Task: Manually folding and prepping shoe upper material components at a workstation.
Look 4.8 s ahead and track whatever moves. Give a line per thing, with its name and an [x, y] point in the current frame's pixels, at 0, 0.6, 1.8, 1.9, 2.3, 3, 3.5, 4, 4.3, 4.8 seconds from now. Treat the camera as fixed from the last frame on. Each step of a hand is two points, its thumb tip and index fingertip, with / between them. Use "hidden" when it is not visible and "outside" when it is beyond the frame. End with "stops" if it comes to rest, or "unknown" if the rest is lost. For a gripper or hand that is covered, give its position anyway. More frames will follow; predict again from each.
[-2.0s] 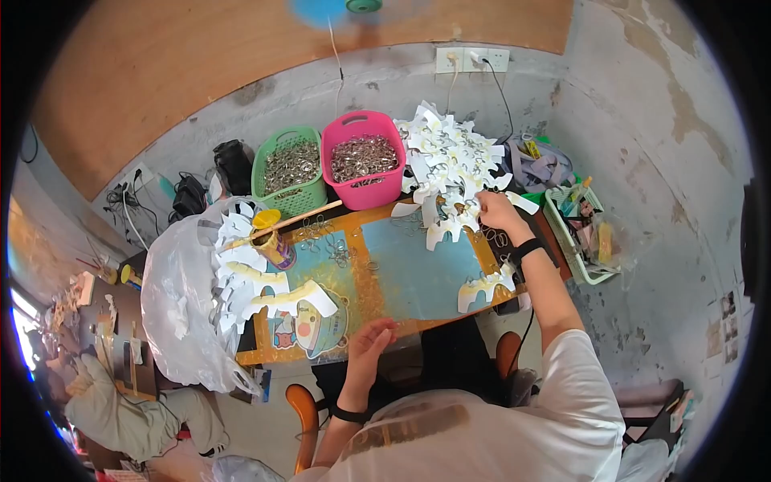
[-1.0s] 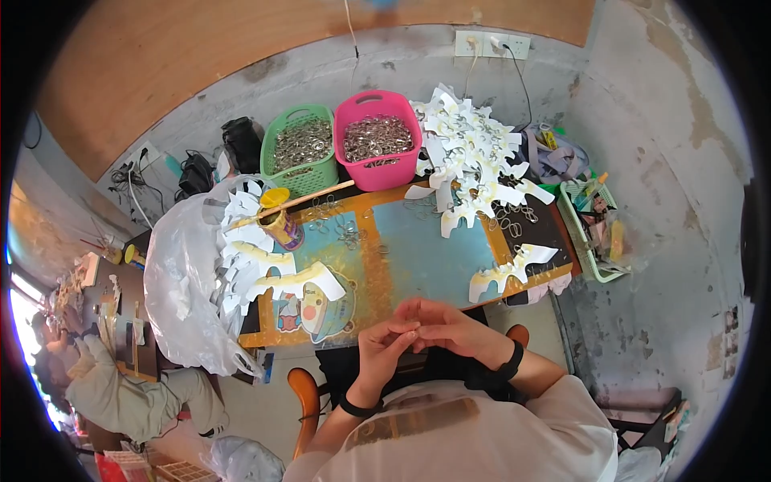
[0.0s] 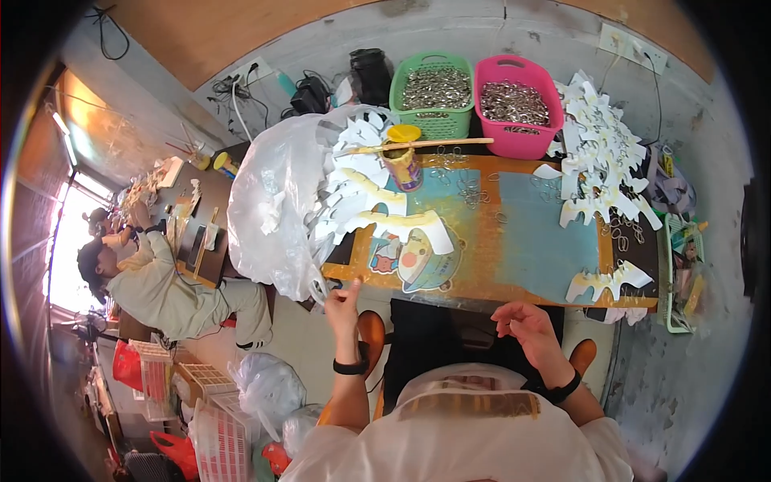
left hand: [356, 281]/[352, 294] [366, 266]/[348, 273] [361, 285]/[348, 275] [358, 285]/[349, 275] [353, 274]/[349, 270] [356, 268]/[345, 263] [360, 248]/[347, 251] [362, 271]/[349, 271] [373, 282]/[363, 278] [392, 293]/[379, 281]
right hand: [511, 326]/[502, 314] [513, 318]/[501, 318] [529, 323]/[518, 321] [529, 324]/[518, 322] [529, 324]/[517, 322] [528, 315]/[518, 313] [515, 310]/[506, 310] [530, 322]/[518, 318] [523, 324]/[512, 322] [523, 325]/[512, 324]

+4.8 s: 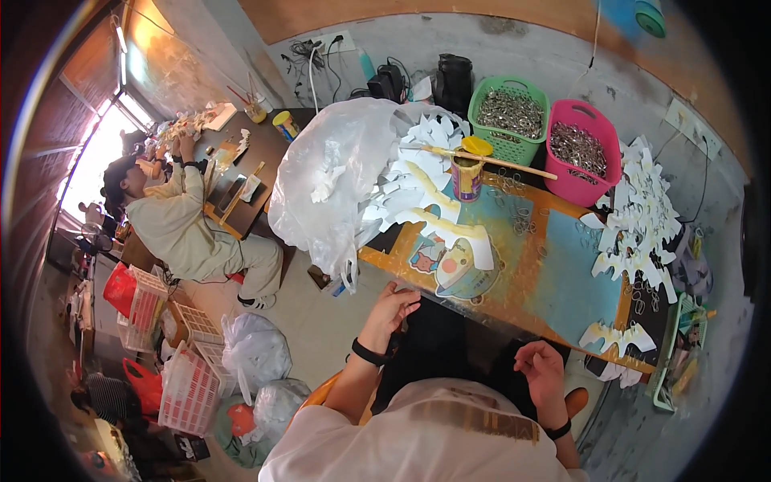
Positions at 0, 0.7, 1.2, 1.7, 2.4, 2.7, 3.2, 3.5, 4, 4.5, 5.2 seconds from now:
white notched shoe upper piece with yellow glue: [617, 336] [617, 336] [617, 336] [604, 338] [514, 315] [517, 319] [517, 322] stops
left hand: [418, 293]/[408, 279] [419, 283]/[410, 280] [395, 264]/[390, 268] [468, 299]/[465, 284] [478, 286]/[480, 274] [529, 314]/[538, 308] [532, 319]/[544, 305] [534, 320]/[543, 319] [530, 324]/[541, 321] [537, 313]/[546, 309] [532, 314]/[543, 305]
right hand: [539, 355]/[528, 352] [527, 350]/[518, 347] [577, 352]/[583, 345] [568, 334]/[572, 330] [553, 331]/[557, 320] [548, 318]/[551, 310] [546, 322]/[550, 319] [552, 314]/[558, 310] [555, 325]/[559, 309] [553, 331]/[562, 303] [550, 331]/[561, 305]

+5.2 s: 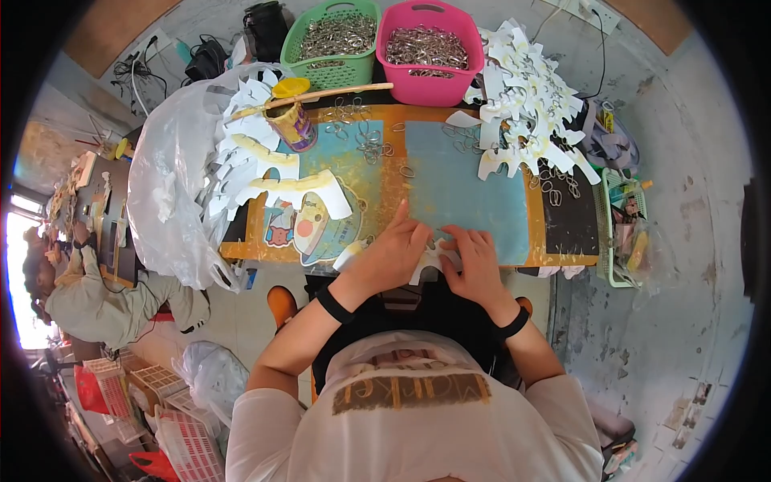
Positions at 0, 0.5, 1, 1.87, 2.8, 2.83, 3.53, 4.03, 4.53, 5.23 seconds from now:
white notched shoe upper piece with yellow glue: [417, 258] [415, 258] [414, 258] [403, 256] [416, 295] [415, 293] [402, 273] [392, 277] [402, 280] [427, 245]
left hand: [421, 246]/[429, 233] [430, 256]/[431, 245] [427, 250]/[430, 246] [425, 284]/[428, 262] [420, 305]/[419, 291] [421, 301]/[421, 285] [419, 262]/[422, 260] [422, 278]/[417, 263] [432, 291]/[424, 268] [427, 265]/[430, 255]
right hand: [451, 257]/[451, 227] [444, 252]/[444, 246] [446, 254]/[446, 246] [454, 264]/[453, 252] [447, 283]/[450, 282] [447, 280]/[450, 280] [470, 270]/[455, 260] [440, 272]/[439, 275] [449, 261]/[435, 246] [466, 235]/[457, 211]

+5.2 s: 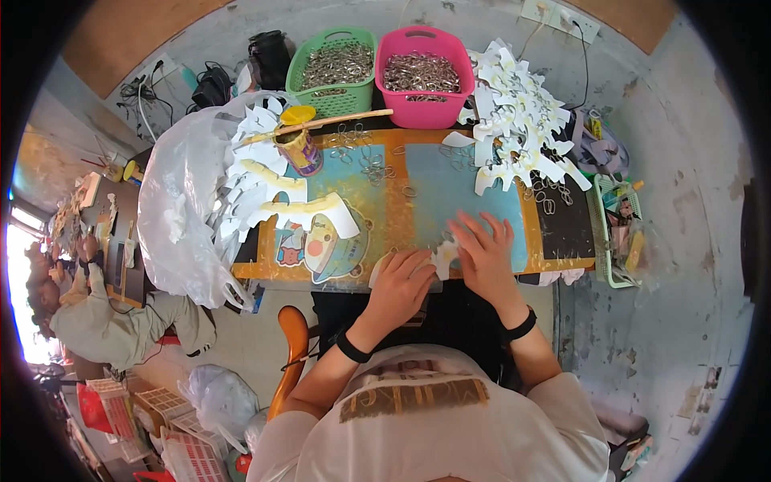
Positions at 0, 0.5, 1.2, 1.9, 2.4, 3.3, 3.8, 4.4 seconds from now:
white notched shoe upper piece with yellow glue: [431, 259] [434, 257] [435, 257] [438, 259] [437, 260] [437, 257] [431, 260] [408, 265]
left hand: [432, 278]/[435, 268] [425, 258]/[430, 247] [432, 251]/[430, 245] [431, 258]/[430, 253] [430, 259]/[431, 250] [431, 282]/[433, 262] [426, 282]/[432, 261] [409, 270]/[416, 267]
right hand: [467, 248]/[457, 225] [461, 257]/[446, 233] [453, 255]/[447, 227] [450, 248]/[445, 238] [444, 247]/[445, 242] [461, 257]/[455, 248] [447, 250]/[445, 233] [427, 263]/[417, 223]

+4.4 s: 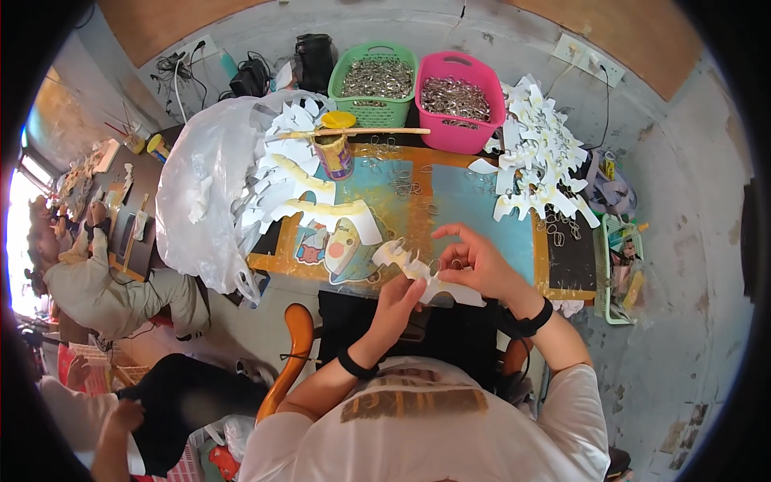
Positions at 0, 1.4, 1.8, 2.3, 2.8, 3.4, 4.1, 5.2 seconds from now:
white notched shoe upper piece with yellow glue: [424, 277] [412, 285] [399, 274] [415, 283] [407, 287] stops
left hand: [425, 282]/[430, 280] [405, 285]/[413, 288] [388, 272]/[389, 257] [407, 289]/[409, 283] [379, 285]/[383, 274] [399, 282]/[401, 278] [394, 290]/[401, 278] [390, 298]/[397, 293]
right hand: [443, 277]/[438, 239] [442, 289]/[442, 292] [458, 270]/[453, 243] [424, 289]/[420, 268] [427, 296]/[416, 273] [423, 294]/[415, 269] [413, 295]/[410, 282] [422, 297]/[414, 288]

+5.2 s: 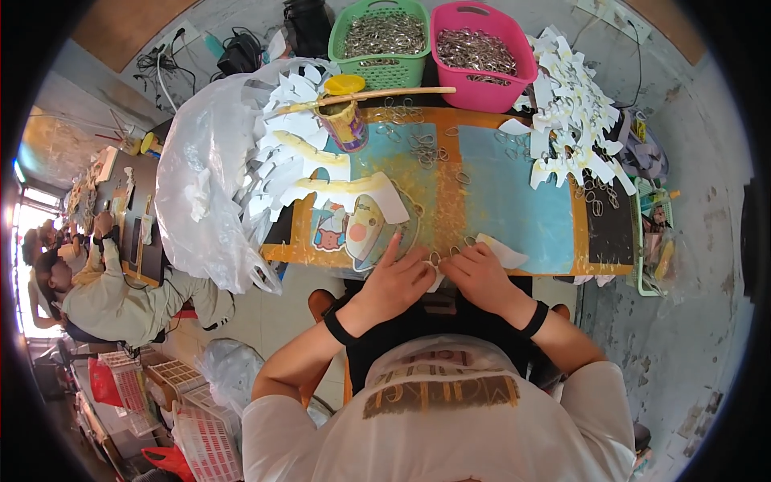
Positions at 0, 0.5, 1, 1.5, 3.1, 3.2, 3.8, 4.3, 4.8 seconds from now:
white notched shoe upper piece with yellow glue: [443, 269] [450, 267] [443, 274] [440, 295] [461, 257] [461, 257] [453, 259] stops
left hand: [421, 279]/[429, 274] [428, 297]/[432, 275] [416, 289]/[377, 252] [445, 291]/[443, 274] [436, 278]/[431, 273] [437, 279]/[431, 276] [422, 282]/[413, 288] [434, 258]/[436, 255] [428, 263]/[427, 263]
right hand: [456, 276]/[447, 267] [468, 242]/[469, 225] [454, 273]/[457, 262] [457, 295]/[453, 248] [465, 266]/[462, 240] [465, 265]/[463, 240] [465, 273]/[449, 252] [470, 268]/[458, 240] [464, 272]/[453, 246]

